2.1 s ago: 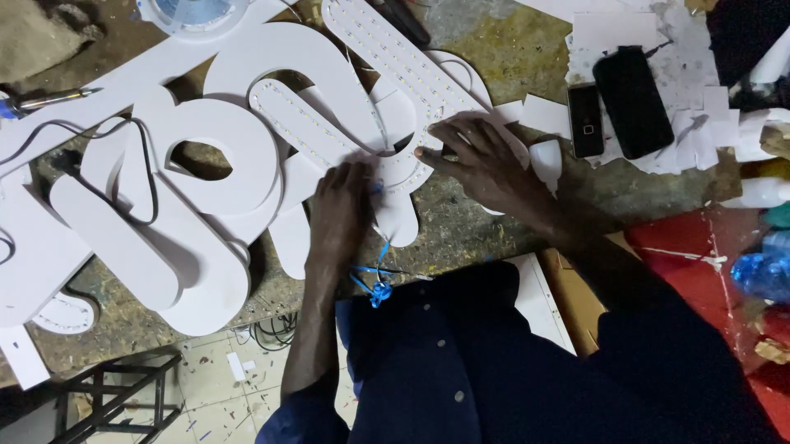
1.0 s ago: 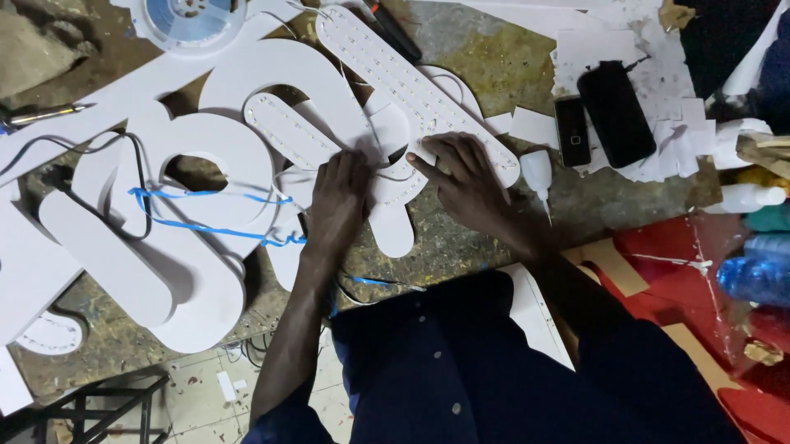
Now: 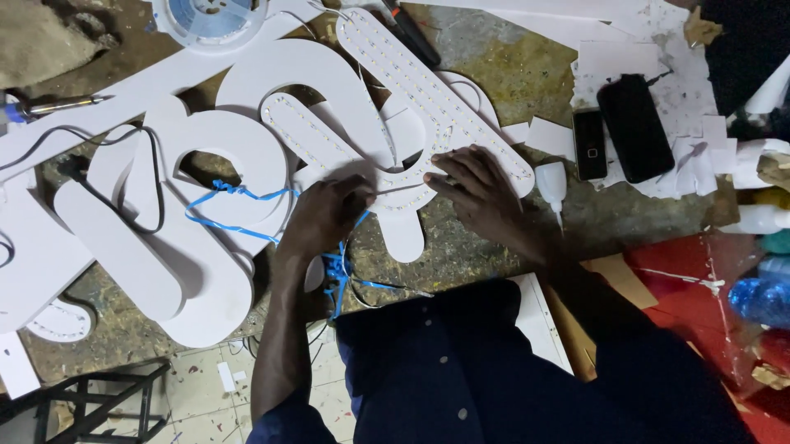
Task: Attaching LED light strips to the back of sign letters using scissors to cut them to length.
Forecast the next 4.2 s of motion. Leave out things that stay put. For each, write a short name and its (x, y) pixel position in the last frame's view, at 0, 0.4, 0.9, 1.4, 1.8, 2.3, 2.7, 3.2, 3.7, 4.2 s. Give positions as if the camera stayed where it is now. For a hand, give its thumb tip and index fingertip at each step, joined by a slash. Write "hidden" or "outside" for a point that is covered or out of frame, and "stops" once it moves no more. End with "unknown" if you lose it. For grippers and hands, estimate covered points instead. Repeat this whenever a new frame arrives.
white h-shaped sign letter with LED rows: (439, 128) (440, 127) (438, 132) (436, 131) (434, 130) (435, 128) (434, 125) (432, 129) (415, 132) (462, 96)
LED strip with peeling blue backing: (339, 247) (342, 245) (341, 251) (339, 245) (342, 256) (342, 251) (336, 243) (332, 241) (326, 231) (348, 235)
left hand: (367, 202)/(378, 192) (368, 200)/(371, 198) (361, 195)/(361, 191) (346, 194)/(339, 185) (355, 207)/(348, 192) (350, 200)/(347, 190) (328, 176)/(329, 176) (319, 165)/(326, 162) (320, 154)/(325, 153) (359, 174)/(377, 151)
right hand: (453, 192)/(426, 181) (450, 189)/(422, 184) (439, 196)/(416, 190) (436, 194)/(402, 193) (419, 204)/(385, 199) (420, 205)/(391, 197) (416, 207)/(389, 199) (421, 214)/(379, 193) (378, 216)/(370, 174) (440, 192)/(422, 166)

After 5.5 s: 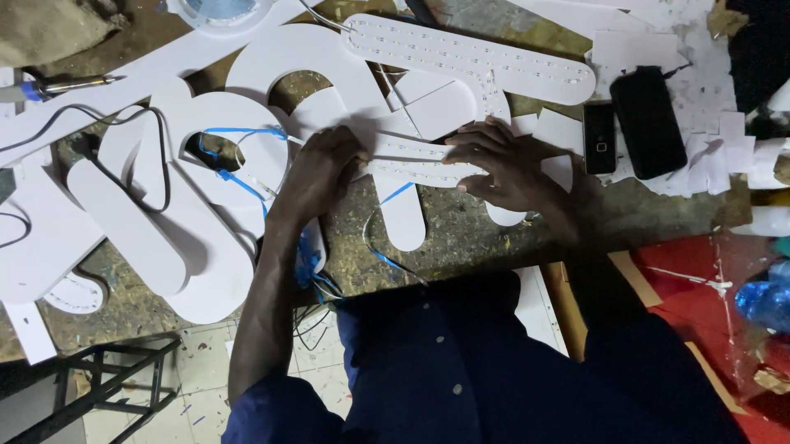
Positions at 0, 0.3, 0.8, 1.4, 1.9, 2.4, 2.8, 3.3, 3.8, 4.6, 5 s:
white h-shaped sign letter with LED rows: (489, 96) (485, 95) (483, 92) (476, 59) (476, 60) (471, 50) (458, 39) (448, 37) (412, 89) (467, 44) (467, 44)
scissors with black and orange handles: (417, 10) (417, 10) (417, 10) (417, 10) (417, 10) (417, 10) (417, 10) outside outside (423, 83) (399, 97)
LED strip with peeling blue backing: (315, 241) (312, 246) (310, 243) (320, 252) (352, 249) (363, 245) (350, 254) (351, 260) (352, 283) (354, 301) (354, 301)
left hand: (362, 163)/(364, 156) (354, 161)/(358, 148) (326, 154)/(327, 146) (347, 148)/(337, 141) (372, 178)/(351, 169) (375, 166)/(359, 174) (373, 165)/(357, 171) (376, 167)/(363, 173) (375, 167)/(359, 173) (390, 117)/(396, 115) (382, 131)/(383, 113)
right hand: (456, 189)/(445, 166) (453, 187)/(441, 169) (454, 189)/(437, 172) (458, 161)/(438, 140) (358, 196)/(364, 147) (456, 146)/(477, 102) (427, 119)/(434, 89) (392, 4)/outside unknown

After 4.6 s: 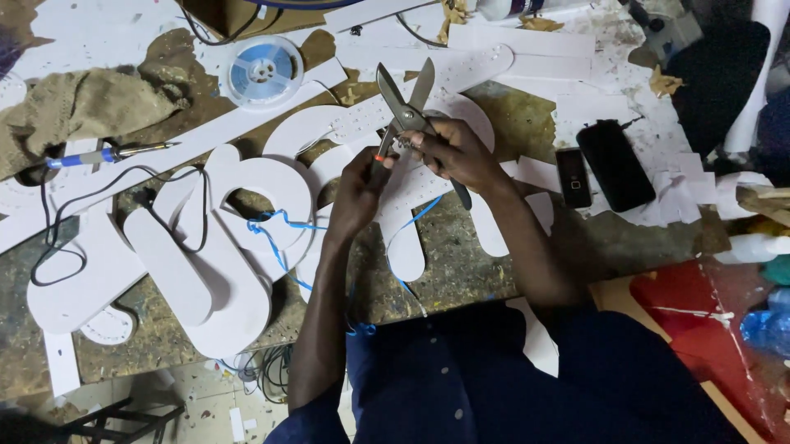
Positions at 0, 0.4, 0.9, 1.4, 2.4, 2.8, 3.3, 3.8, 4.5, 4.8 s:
white h-shaped sign letter with LED rows: (459, 109) (459, 109) (459, 109) (463, 106) (485, 125) (489, 124) (479, 130) stops
scissors with black and orange handles: (410, 123) (392, 134) (379, 140) (417, 169) (439, 191) (440, 201) (438, 205) (434, 207) (437, 213) (437, 214)
LED strip with peeling blue backing: (360, 323) (360, 323) (360, 323) (365, 292) (378, 279) (378, 271) stops
left hand: (390, 159)/(396, 159) (383, 169)/(385, 157) (356, 164)/(358, 154) (380, 202)/(384, 197) (396, 183)/(398, 176) (400, 175)/(395, 185) (399, 171)/(403, 181) (399, 173)/(401, 182) (398, 181)/(405, 186) (396, 183)/(405, 186)
right hand: (413, 136)/(403, 139) (395, 163)/(392, 150) (382, 197)/(377, 161) (422, 237)/(411, 206) (453, 238)/(442, 234) (459, 239)/(439, 239) (450, 233)/(449, 254) (442, 233)/(441, 256) (441, 239)/(440, 254) (446, 242)/(443, 256)

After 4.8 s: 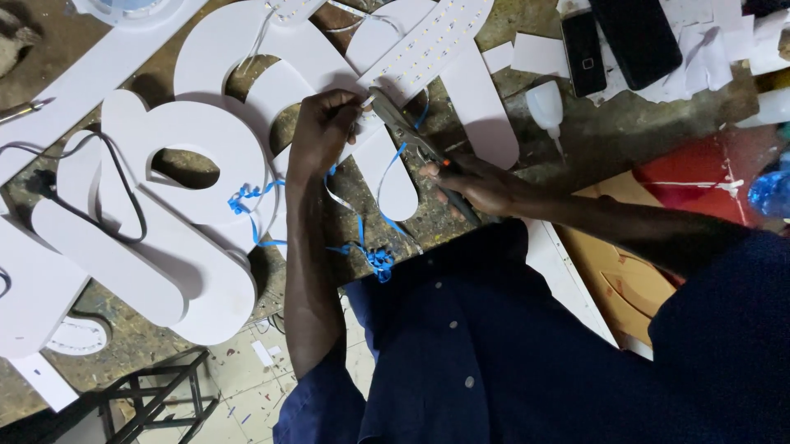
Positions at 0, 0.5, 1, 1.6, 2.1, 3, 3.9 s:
white h-shaped sign letter with LED rows: (457, 19) (457, 19) (457, 19) (456, 11) outside outside outside
scissors with black and orange handles: (417, 146) (415, 143) (412, 138) (451, 95) (517, 13) outside outside
LED strip with peeling blue backing: (360, 224) (360, 225) (358, 224) (358, 228) (366, 217) (415, 188) (495, 152)
left hand: (357, 108)/(369, 110) (359, 108)/(371, 111) (352, 107)/(367, 108) (369, 92)/(334, 72) (363, 87)/(325, 68) (416, 114)/(416, 89) (452, 64)/(432, 5)
right hand: (431, 172)/(430, 185) (430, 169)/(428, 183) (427, 172)/(428, 177) (463, 143)/(445, 134) (494, 72)/(487, 74) outside (535, 52)/(532, 45)

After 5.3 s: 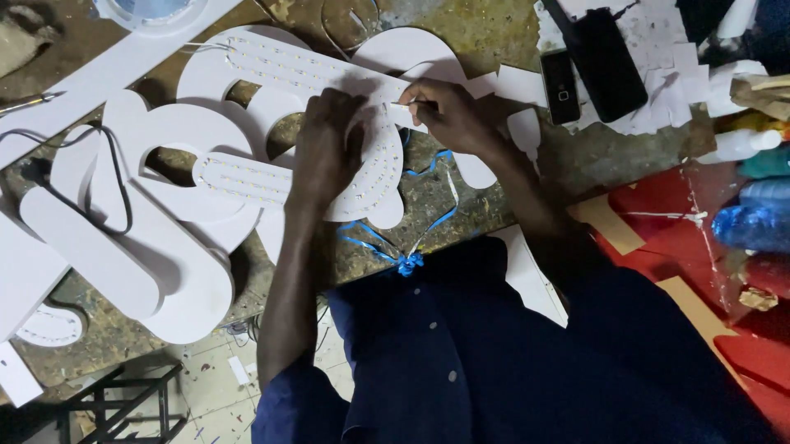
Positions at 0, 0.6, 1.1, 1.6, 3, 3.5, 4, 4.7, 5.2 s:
white h-shaped sign letter with LED rows: (377, 113) (375, 124) (376, 117) (377, 121) (365, 100) (338, 102) (332, 105) (341, 102) (327, 111)
LED strip with peeling blue backing: (451, 191) (450, 189) (449, 190) (450, 191) (452, 191) (451, 192) (450, 192) (498, 195) (493, 194)
left hand: (356, 131)/(366, 103) (378, 115)/(386, 104) (379, 112)/(375, 106) (375, 113)/(376, 99) (383, 132)/(392, 101) (387, 125)/(395, 95) (391, 124)/(391, 102) (398, 142)/(392, 98) (394, 143)/(402, 104)
right hand: (418, 106)/(402, 105) (409, 110)/(395, 106) (404, 113)/(394, 110) (400, 112)/(396, 107) (410, 114)/(400, 112) (427, 114)/(417, 113) (430, 126)/(416, 119) (477, 135)/(474, 130) (466, 137)/(462, 136)

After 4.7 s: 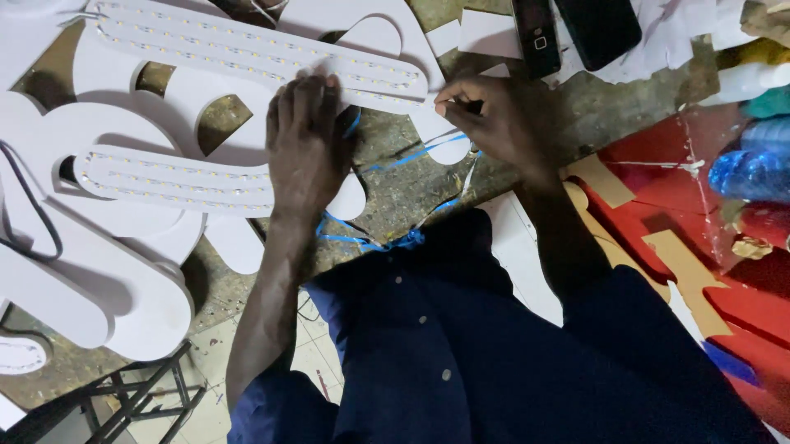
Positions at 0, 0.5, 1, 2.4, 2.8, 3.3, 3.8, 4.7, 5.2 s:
white h-shaped sign letter with LED rows: (281, 76) (266, 89) stops
LED strip with peeling blue backing: (467, 179) (462, 177) (471, 159) (444, 159) (442, 161) (433, 161) (433, 156) (448, 136) (464, 130)
left hand: (348, 126)/(330, 76) (343, 128)/(344, 82) (360, 130)/(353, 96) (385, 113)/(378, 103) (382, 115)/(373, 117) (383, 112)/(374, 111) (387, 103)/(374, 106) (386, 114)/(382, 87) (387, 109)/(385, 94)
right hand: (439, 109)/(436, 103) (427, 112)/(424, 109) (453, 119)/(450, 112) (416, 101)/(409, 95) (404, 104)/(404, 95) (397, 89)/(394, 89) (398, 92)/(397, 90) (455, 22)/(453, 7) outside

